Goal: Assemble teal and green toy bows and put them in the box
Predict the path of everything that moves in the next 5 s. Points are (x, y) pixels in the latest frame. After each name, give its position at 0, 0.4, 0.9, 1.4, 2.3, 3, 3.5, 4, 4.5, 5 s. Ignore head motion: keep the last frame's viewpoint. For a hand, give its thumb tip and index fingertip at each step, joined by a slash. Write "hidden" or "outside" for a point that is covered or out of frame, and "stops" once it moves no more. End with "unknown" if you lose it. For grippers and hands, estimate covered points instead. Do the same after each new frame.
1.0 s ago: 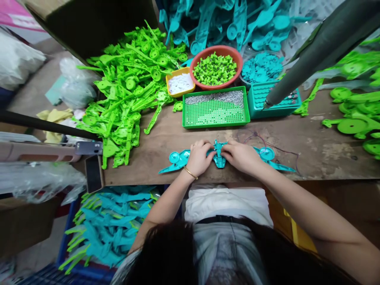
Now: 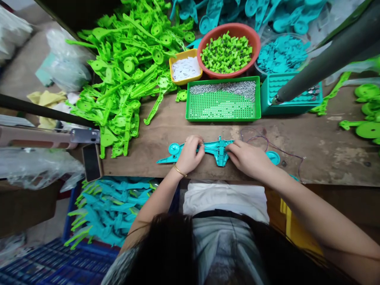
teal toy bow body: (220, 150) (221, 150) (225, 151) (236, 151) (237, 152) (235, 153) (238, 150) stops
thin red and blue wire: (243, 139) (228, 141) (192, 139) (169, 144) (255, 140) (246, 141) (251, 138) (175, 146) (165, 147) (197, 150)
left hand: (203, 146)/(204, 148) (202, 143)/(201, 146) (168, 132)/(167, 135) (136, 138)/(134, 141) (227, 159)/(227, 150) (203, 163)/(202, 152) (208, 161)/(208, 150) (152, 169)/(154, 166) (96, 129)/(95, 124) (134, 111)/(133, 103)
right hand: (229, 152)/(228, 152) (231, 159)/(228, 158) (256, 166)/(265, 149) (271, 162)/(277, 146) (275, 126)/(273, 126) (245, 148)/(245, 147) (266, 138)/(266, 137) unknown

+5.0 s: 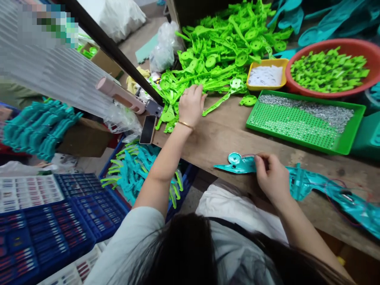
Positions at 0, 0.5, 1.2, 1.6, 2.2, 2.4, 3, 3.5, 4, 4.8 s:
thin red and blue wire: (249, 156) (262, 156) (258, 155) (237, 149) (220, 148) (221, 146) (219, 144) (216, 148) stops
left hand: (205, 100)/(206, 93) (244, 170)/(250, 162) (242, 172)/(250, 155) (229, 159)/(227, 156) (213, 148)/(212, 147) (213, 148)/(212, 147) (210, 145)/(209, 145) stops
right hand: (255, 158)/(255, 159) (269, 159)/(268, 159) (266, 156)/(265, 157) (242, 151)/(241, 152) (226, 150)/(224, 150) (226, 149)/(225, 149) (226, 148)/(225, 145) (226, 158)/(222, 156) (225, 151)/(223, 153) (223, 147)/(222, 149)

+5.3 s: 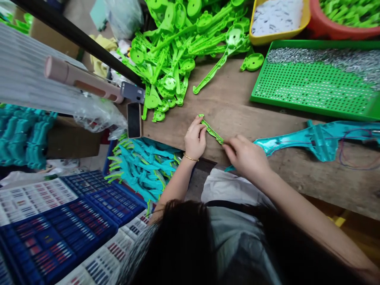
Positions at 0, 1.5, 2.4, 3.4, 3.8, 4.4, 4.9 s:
thin red and blue wire: (217, 136) (218, 136) (214, 134) (223, 138) (223, 138) (221, 136) (230, 144)
left hand: (206, 127)/(208, 128) (204, 134)/(210, 126) (213, 139)/(217, 131) (218, 132)/(217, 130) stops
right hand: (225, 145)/(224, 144) (227, 141)/(224, 142) (216, 135)/(212, 135) (228, 142)/(228, 143) (229, 141)/(229, 142) (223, 142)/(226, 141) (233, 153)/(232, 154)

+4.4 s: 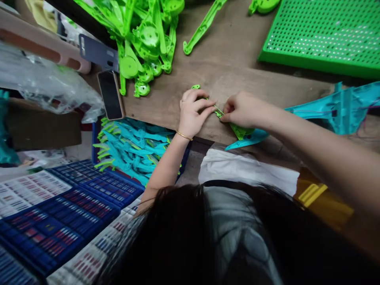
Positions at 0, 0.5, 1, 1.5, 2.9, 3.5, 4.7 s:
teal toy bow body: (344, 109) (344, 109) (344, 109) (344, 109) (357, 108) (360, 104) (348, 104)
thin red and blue wire: (220, 112) (228, 120) (232, 121) (239, 120) (269, 117) (277, 112) (290, 111)
green bow limb half with channel: (219, 114) (221, 117) (219, 113) (219, 115) (227, 114) stops
left hand: (215, 107)/(213, 104) (215, 106)/(213, 103) (223, 130)/(228, 123) (223, 130)/(229, 123) (272, 140)/(270, 122) stops
right hand: (222, 118)/(226, 117) (235, 130)/(232, 132) (245, 126)/(244, 128) (255, 121)/(255, 124) (287, 113)/(284, 116) (290, 110)/(291, 114) (310, 108)/(311, 112)

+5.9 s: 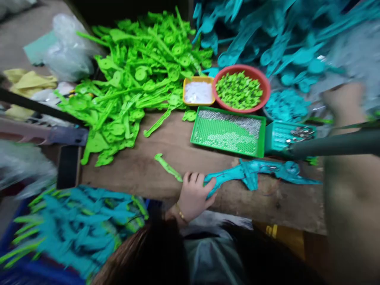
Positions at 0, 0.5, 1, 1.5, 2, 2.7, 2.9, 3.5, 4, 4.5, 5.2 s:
clear plastic blade insert: hidden (267, 213) (167, 183) (166, 181) (173, 184) stops
green bow limb cover half: hidden hidden hidden hidden hidden hidden hidden (114, 102) (122, 115) (178, 179) (179, 180)
left hand: (215, 193)/(214, 181) (160, 169)/(160, 160) (156, 165)/(158, 155) (159, 164)/(159, 156) (163, 163)/(160, 157) (128, 118)/(128, 114) (133, 126)/(130, 121) (107, 107)/(108, 99) (82, 130)/(72, 126) (152, 160)/(151, 152) (153, 163)/(154, 155)

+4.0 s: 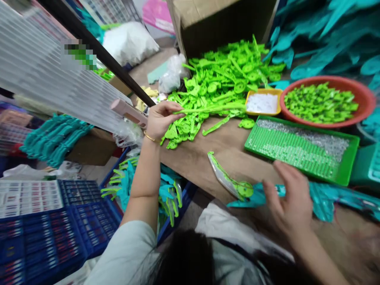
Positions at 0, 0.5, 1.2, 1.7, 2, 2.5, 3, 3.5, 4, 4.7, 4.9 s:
teal toy bow body: (319, 199) (319, 199) (319, 199) (319, 199) (319, 199) (319, 199) (323, 198) (319, 194) (322, 195) (324, 198) (332, 203)
green bow limb half with channel: (227, 177) (227, 177) hidden hidden hidden hidden (220, 177) (217, 177) (220, 179) stops
green bow limb cover half: (208, 109) (228, 172) (227, 174) (226, 172) (226, 174) (228, 177) (221, 172) (220, 173) (223, 175) stops
left hand: (187, 115)/(180, 112) (208, 150)/(207, 144) (205, 154)/(207, 148) (211, 153)/(209, 149) (213, 154)/(210, 151) (213, 157)/(209, 154) (232, 179)/(223, 171) (233, 178)/(225, 171) (223, 172)/(220, 168) (213, 163)/(210, 159) (232, 187)/(229, 175)
right hand: (262, 181)/(271, 159) (238, 195)/(238, 181) (238, 194)/(237, 182) (234, 190)/(233, 178) (235, 191)/(234, 179) (236, 190)/(238, 178) (229, 188)/(239, 187) (231, 187)/(239, 189) (231, 186)/(232, 188) (226, 184)/(225, 179) (234, 190)/(233, 188)

